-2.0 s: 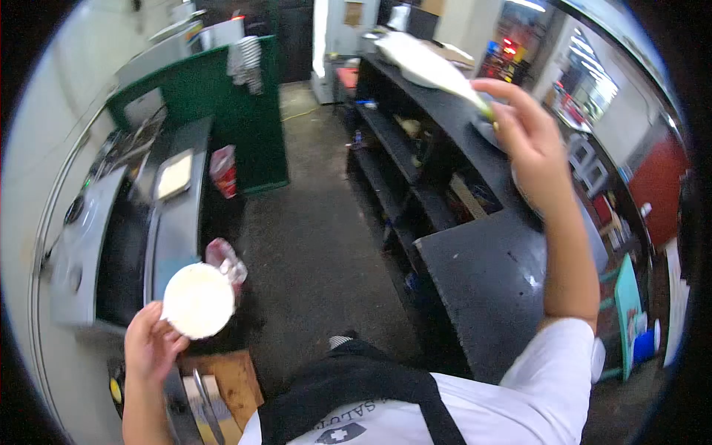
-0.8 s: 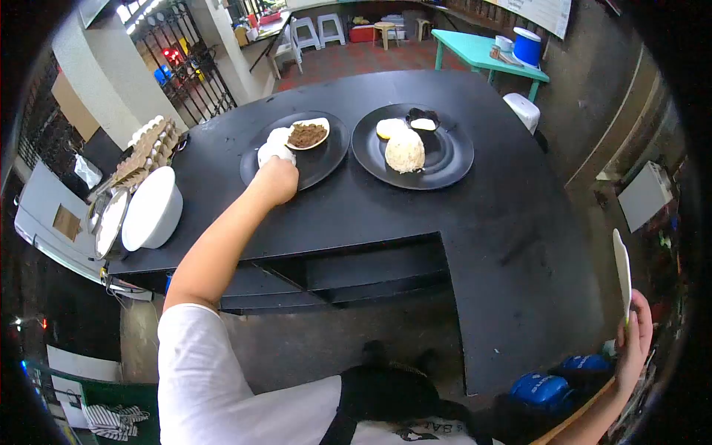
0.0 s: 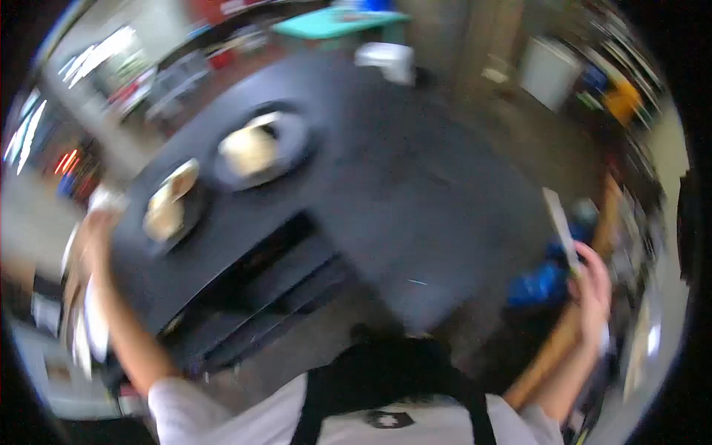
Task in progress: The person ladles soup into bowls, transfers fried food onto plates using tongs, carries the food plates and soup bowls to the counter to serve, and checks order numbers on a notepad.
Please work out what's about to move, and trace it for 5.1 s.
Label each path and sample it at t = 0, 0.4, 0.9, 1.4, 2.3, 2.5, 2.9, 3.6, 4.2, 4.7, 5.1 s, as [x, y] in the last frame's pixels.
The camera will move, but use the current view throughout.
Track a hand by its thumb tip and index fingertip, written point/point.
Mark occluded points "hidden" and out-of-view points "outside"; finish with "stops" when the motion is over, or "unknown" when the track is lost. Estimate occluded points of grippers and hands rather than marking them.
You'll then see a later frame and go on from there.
white cup: [106, 204] [568, 197] [657, 339] hidden hidden hidden hidden hidden hidden hidden hidden
white rice paddle: [562, 228] [587, 324] [642, 378] hidden hidden hidden hidden hidden hidden hidden hidden
left hand: [107, 212]/[103, 208] [566, 190]/[557, 196] [661, 334]/[657, 332] [559, 351]/[563, 347] [436, 355]/[440, 353] [413, 385]/[418, 385] outside unknown
right hand: [581, 266]/[579, 245] [586, 349]/[585, 346] [638, 392]/[637, 393] [553, 391]/[559, 386] [296, 429]/[297, 424] [271, 438]/[274, 432] outside unknown

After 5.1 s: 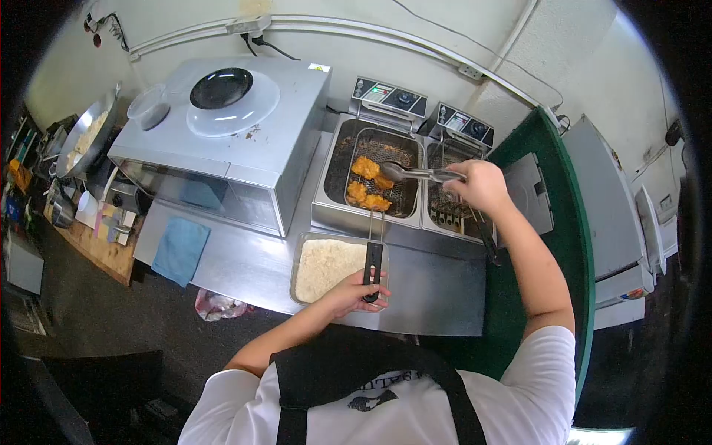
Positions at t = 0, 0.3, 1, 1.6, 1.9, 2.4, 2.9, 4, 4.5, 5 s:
metal tongs: [421, 174] [417, 161] [403, 167] [389, 189] [403, 177] [404, 160] [379, 192] [456, 152] [469, 189] hidden
fried chicken piece: [365, 167] [364, 169] [379, 162] [375, 167] [371, 166] [370, 173] [371, 172] hidden hidden hidden
long fried chicken piece: [368, 198] [367, 197] [366, 199] [364, 197] [355, 188] [355, 186] [357, 185] hidden hidden hidden
left hand: [377, 287]/[385, 274] [379, 286]/[385, 274] [378, 285]/[385, 273] [376, 286]/[383, 273] [376, 286]/[382, 273] [379, 282]/[384, 271] [378, 282]/[384, 272] [377, 249]/[392, 261] [342, 322]/[345, 322] [325, 308]/[342, 297]
right hand: [451, 185]/[452, 172] [438, 171]/[447, 159] [427, 175]/[427, 170] [419, 191]/[417, 188] [431, 181]/[431, 169] [425, 171]/[433, 159] [393, 201]/[397, 196] [475, 169]/[488, 171] [492, 196]/[502, 182] [332, 427]/[342, 421]

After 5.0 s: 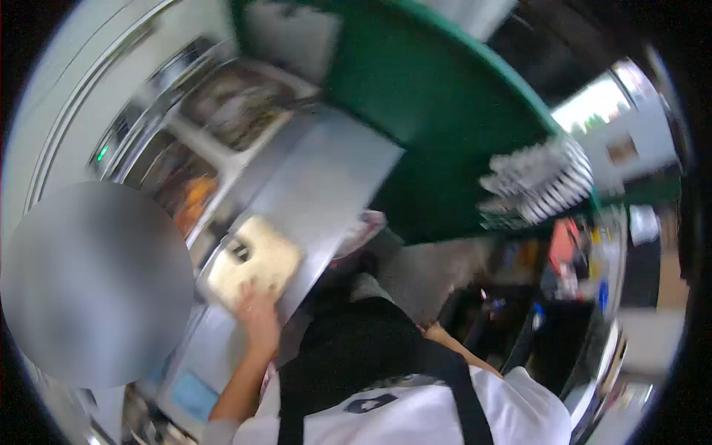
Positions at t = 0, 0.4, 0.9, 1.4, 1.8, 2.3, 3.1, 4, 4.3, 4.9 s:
left hand: [277, 310]/[273, 289] [441, 307]/[445, 284] [632, 303]/[634, 299] [648, 213]/[650, 206] [631, 155]/[636, 158] [604, 192]/[608, 191] [624, 201]/[625, 199] stops
right hand: [415, 333]/[415, 320] [461, 325]/[453, 322] [517, 340]/[521, 332] [545, 250]/[546, 244] [560, 209]/[559, 204] [595, 225]/[596, 223] [589, 218]/[589, 220] [586, 218]/[585, 222] stops

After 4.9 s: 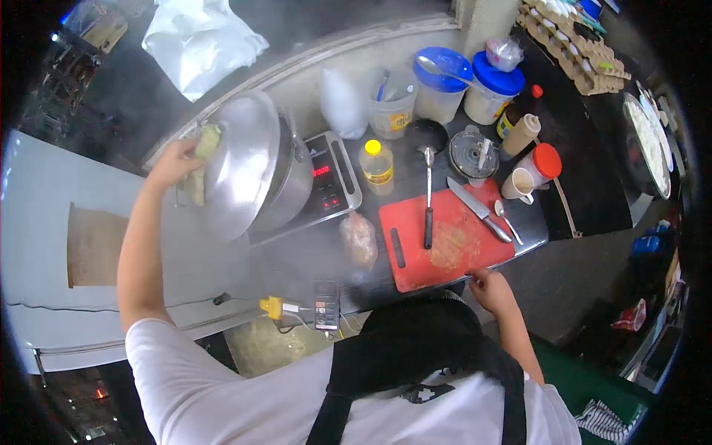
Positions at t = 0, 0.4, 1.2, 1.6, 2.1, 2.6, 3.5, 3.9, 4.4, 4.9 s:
large metal pot lid: [231, 167] [205, 141] [173, 165] [184, 169] [235, 142] hidden hidden hidden hidden hidden
olive green cloth: [204, 156] [183, 168] [187, 194] [191, 197] [244, 198] [634, 98] hidden hidden hidden hidden
left hand: [199, 162]/[203, 147] [173, 166]/[179, 162] [173, 193]/[174, 180] [170, 194]/[173, 183] [214, 176]/[221, 147] [641, 96]/[641, 74] unknown
right hand: [473, 284]/[471, 275] [472, 288]/[472, 281] [345, 220]/[339, 203] [356, 229]/[352, 208] [486, 305]/[487, 291] [562, 361]/[566, 353] [648, 284]/[649, 280] [664, 239]/[665, 234] [671, 220]/[671, 216] unknown

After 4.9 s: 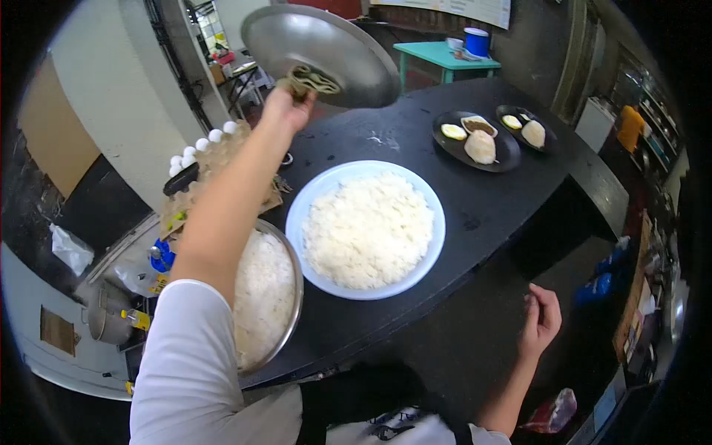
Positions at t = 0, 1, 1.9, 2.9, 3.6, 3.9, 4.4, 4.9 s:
large metal pot lid: [320, 58] [339, 99] [316, 134] [378, 121] [376, 120] [369, 128] [364, 140] [364, 140]
olive green cloth: [310, 81] [322, 125] [271, 157] [308, 151] [314, 142] [307, 155] [272, 147] hidden
left hand: [290, 80]/[299, 74] [311, 119]/[316, 114] [260, 137]/[267, 134] [302, 140]/[307, 141] [319, 132]/[318, 136] [314, 149]/[312, 146] [266, 139]/[259, 137] [240, 228]/[236, 202]
right hand: [533, 296]/[530, 288] [519, 229]/[515, 223] [507, 222]/[504, 215] [513, 228]/[510, 221] [514, 229]/[510, 225] [518, 228]/[513, 225] [508, 282]/[503, 282] [445, 342]/[437, 339]

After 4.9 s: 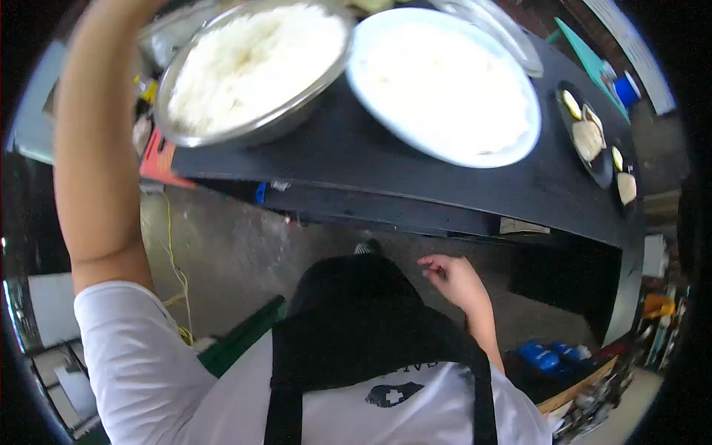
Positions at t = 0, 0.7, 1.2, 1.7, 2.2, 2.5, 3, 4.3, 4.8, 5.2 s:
small black bowl: hidden hidden hidden hidden hidden hidden [178, 251] [104, 196] [103, 161] [98, 149]
small black bowl: hidden hidden hidden hidden hidden hidden [190, 247] [138, 155] stops
metal ladle with black handle: hidden hidden hidden hidden hidden [167, 122] [167, 122] [165, 117] [195, 101] [180, 81]
left hand: outside [305, 299]/[303, 295] [313, 310]/[310, 306] [333, 302]/[331, 298] [326, 310]/[323, 305] [306, 305]/[305, 299] [168, 252]/[182, 239] [96, 196]/[104, 192] [92, 163]/[101, 157] [89, 147]/[100, 146]
right hand: [429, 271]/[424, 261] [433, 121]/[432, 111] [409, 90]/[404, 80] [393, 80]/[385, 68] [401, 86]/[391, 70] [413, 151]/[408, 125] [180, 273]/[176, 260] [155, 132]/[163, 129] [183, 128]/[187, 127] [164, 117]/[168, 115]

